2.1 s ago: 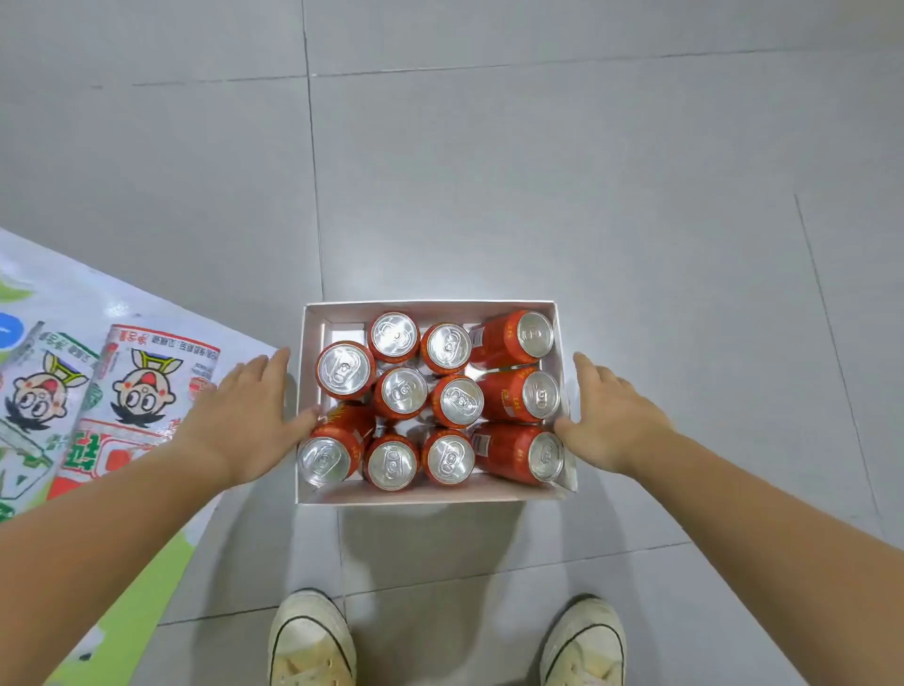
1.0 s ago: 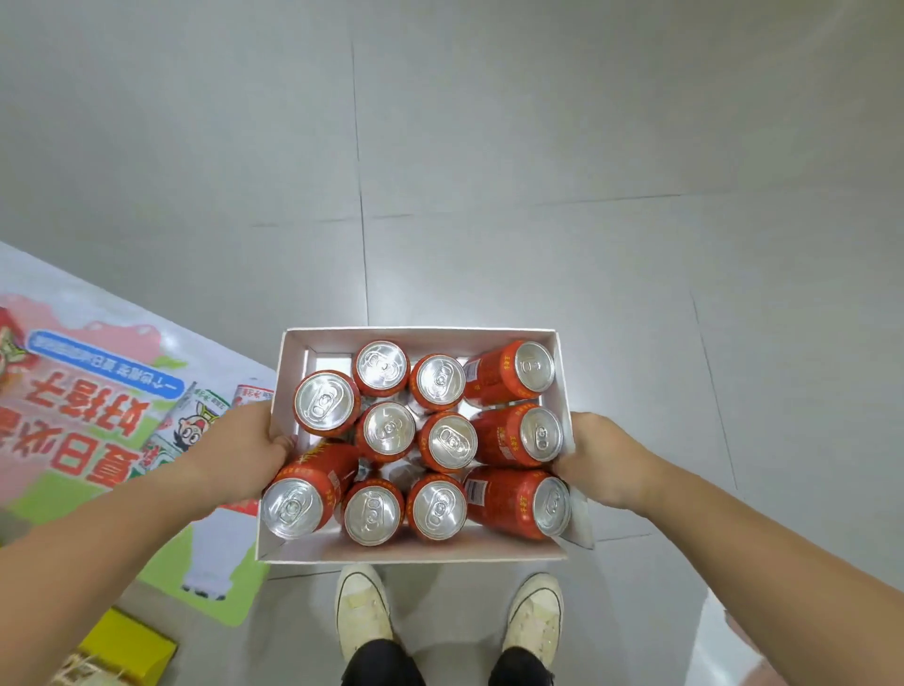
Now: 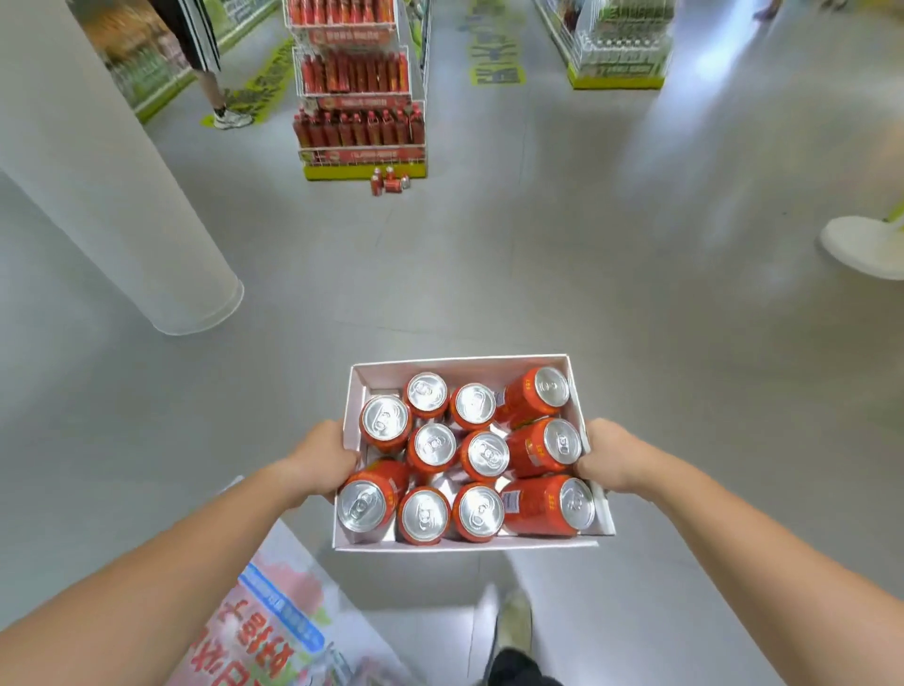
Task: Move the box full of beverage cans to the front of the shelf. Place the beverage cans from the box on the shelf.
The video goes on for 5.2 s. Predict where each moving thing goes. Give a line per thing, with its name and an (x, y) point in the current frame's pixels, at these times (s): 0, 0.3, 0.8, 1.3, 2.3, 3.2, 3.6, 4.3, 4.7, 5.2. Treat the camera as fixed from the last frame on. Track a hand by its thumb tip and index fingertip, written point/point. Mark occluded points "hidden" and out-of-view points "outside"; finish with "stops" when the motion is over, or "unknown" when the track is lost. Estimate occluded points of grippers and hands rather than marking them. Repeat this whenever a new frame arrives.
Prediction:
white cardboard box: (470, 453) (433, 301) (373, 176) (338, 108) (298, 52) (327, 161) (335, 178) stops
red beverage can: (386, 421) (363, 289) (326, 174) (301, 106) (273, 49) (312, 156) (321, 174) (322, 176) (318, 160) (312, 105)
red beverage can: (544, 446) (485, 291) (411, 161) (366, 95) (318, 46) (341, 157) (349, 175) (351, 179) (348, 164) (332, 102)
red beverage can: (371, 498) (357, 330) (324, 191) (299, 111) (268, 49) (305, 152) (315, 170) stops
red beverage can: (534, 395) (477, 263) (405, 149) (362, 89) (316, 42) (344, 154) (351, 172) (349, 169) (349, 169) hidden
red beverage can: (424, 515) (398, 343) (354, 199) (321, 120) (284, 59) (315, 162) (324, 179) stops
red beverage can: (548, 505) (489, 324) (415, 179) (368, 107) (318, 54) (340, 166) (348, 183) stops
red beverage can: (434, 447) (401, 300) (353, 174) (322, 103) (286, 47) (319, 154) (328, 171) stops
red beverage can: (484, 455) (442, 303) (382, 174) (344, 105) (302, 52) (330, 161) (338, 178) stops
left hand: (363, 462)/(368, 461) (341, 317)/(351, 317) (312, 195)/(321, 197) (290, 121)/(295, 124) (263, 57)/(266, 57) (307, 160)/(307, 161) (318, 178)/(316, 181) (320, 178)/(322, 175) (319, 162)/(321, 160) (313, 107)/(315, 105)
right hand: (577, 465)/(572, 471) (512, 309)/(509, 312) (432, 172)/(430, 174) (379, 103)/(380, 108) (325, 55)/(326, 60) (349, 164)/(348, 164) (355, 179)/(353, 180) (347, 181)/(357, 178) (345, 167)/(352, 163) (331, 105)/(335, 102)

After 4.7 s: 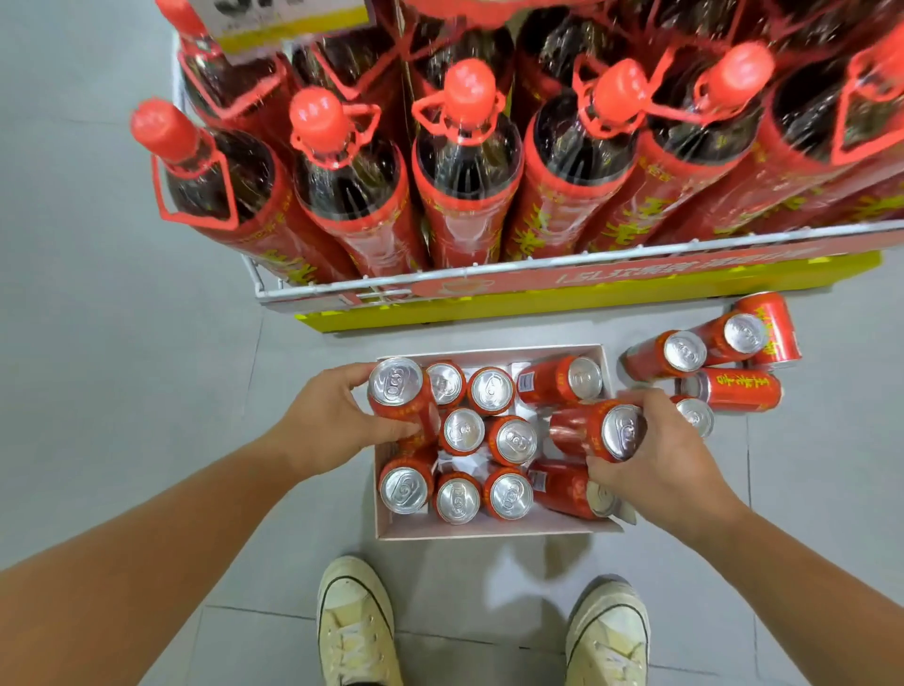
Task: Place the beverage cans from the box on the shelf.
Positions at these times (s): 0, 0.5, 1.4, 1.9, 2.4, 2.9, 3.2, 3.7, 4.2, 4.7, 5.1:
red beverage can: (403, 403) (391, 229) hidden hidden hidden hidden hidden hidden hidden hidden hidden
red beverage can: (599, 431) (852, 211) hidden hidden hidden hidden hidden hidden hidden hidden hidden
left hand: (416, 434)/(413, 383) (428, 265)/(419, 105) unknown
right hand: (588, 462)/(614, 406) (892, 194)/outside unknown

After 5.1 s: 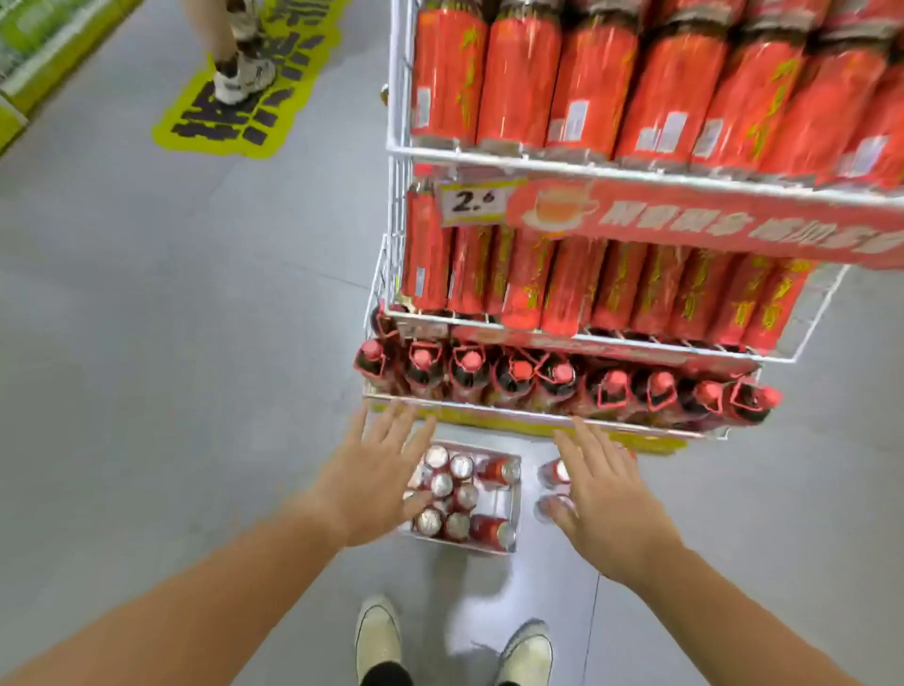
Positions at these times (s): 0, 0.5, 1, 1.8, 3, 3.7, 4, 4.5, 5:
red beverage can: (411, 504) (411, 504) (409, 502) (424, 478) outside hidden hidden outside outside
red beverage can: (497, 471) (497, 471) (489, 471) (490, 471) hidden hidden hidden hidden outside
left hand: (423, 499)/(410, 437) (416, 531)/(401, 486) (414, 524)/(413, 486) (423, 495)/(426, 468) unknown
right hand: (550, 503)/(562, 446) (497, 519)/(507, 493) (490, 484)/(511, 481) (481, 466)/(491, 454) unknown

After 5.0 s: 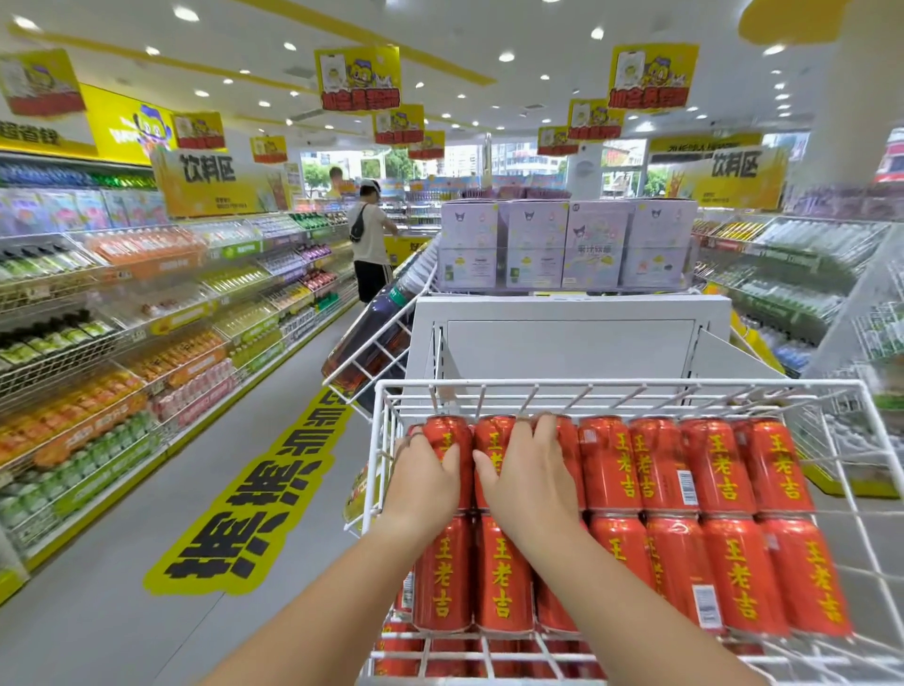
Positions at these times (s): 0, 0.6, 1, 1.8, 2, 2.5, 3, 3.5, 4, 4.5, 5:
left hand: (451, 442)/(433, 442) (459, 483)/(437, 457) (497, 609)/(454, 507) outside outside outside outside outside outside outside outside
right hand: (477, 445)/(513, 432) (507, 501)/(520, 438) (550, 596)/(561, 537) outside outside outside outside outside outside outside outside

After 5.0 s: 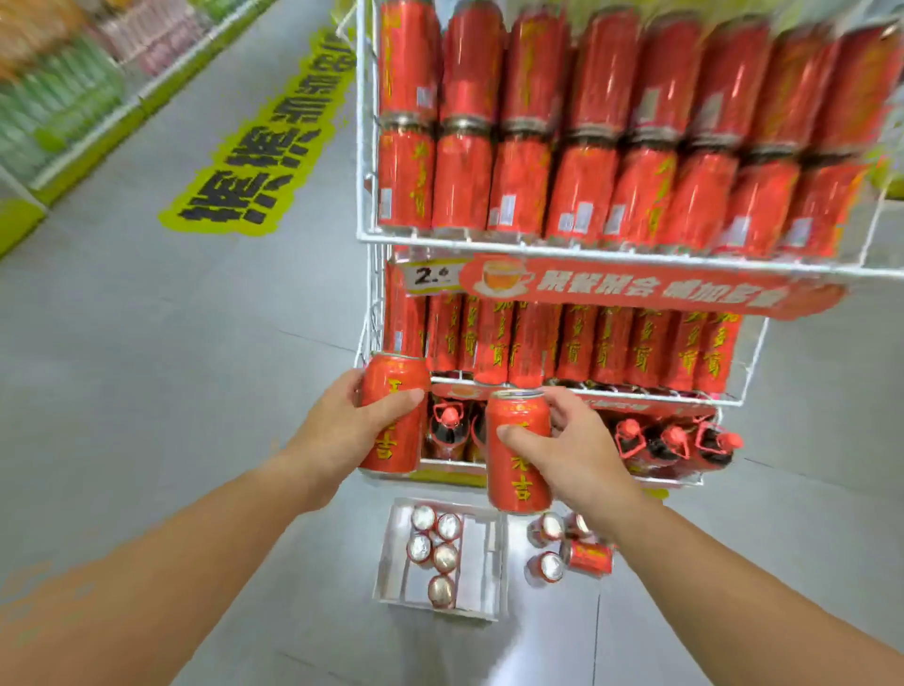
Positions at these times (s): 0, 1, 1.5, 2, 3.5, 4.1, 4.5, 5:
red beverage can: (394, 413) hidden outside outside outside stops
red beverage can: (518, 450) hidden outside outside outside stops

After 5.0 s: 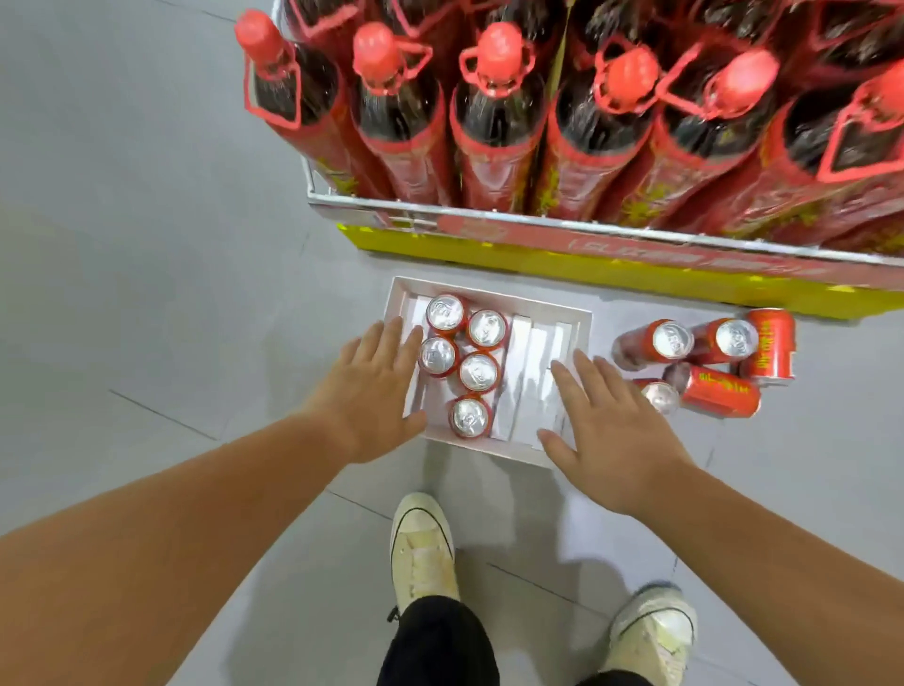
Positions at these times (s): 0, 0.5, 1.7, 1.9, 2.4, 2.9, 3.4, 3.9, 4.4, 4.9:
red beverage can: (438, 356) (435, 355) (382, 91) hidden hidden hidden hidden hidden hidden hidden
red beverage can: (477, 372) (478, 373) (679, 211) hidden hidden hidden hidden hidden hidden hidden
left hand: (430, 403)/(415, 320) (440, 379)/(430, 336) (473, 213)/(446, 162) unknown
right hand: (545, 424)/(557, 355) (486, 399)/(482, 362) (672, 192)/(664, 157) unknown

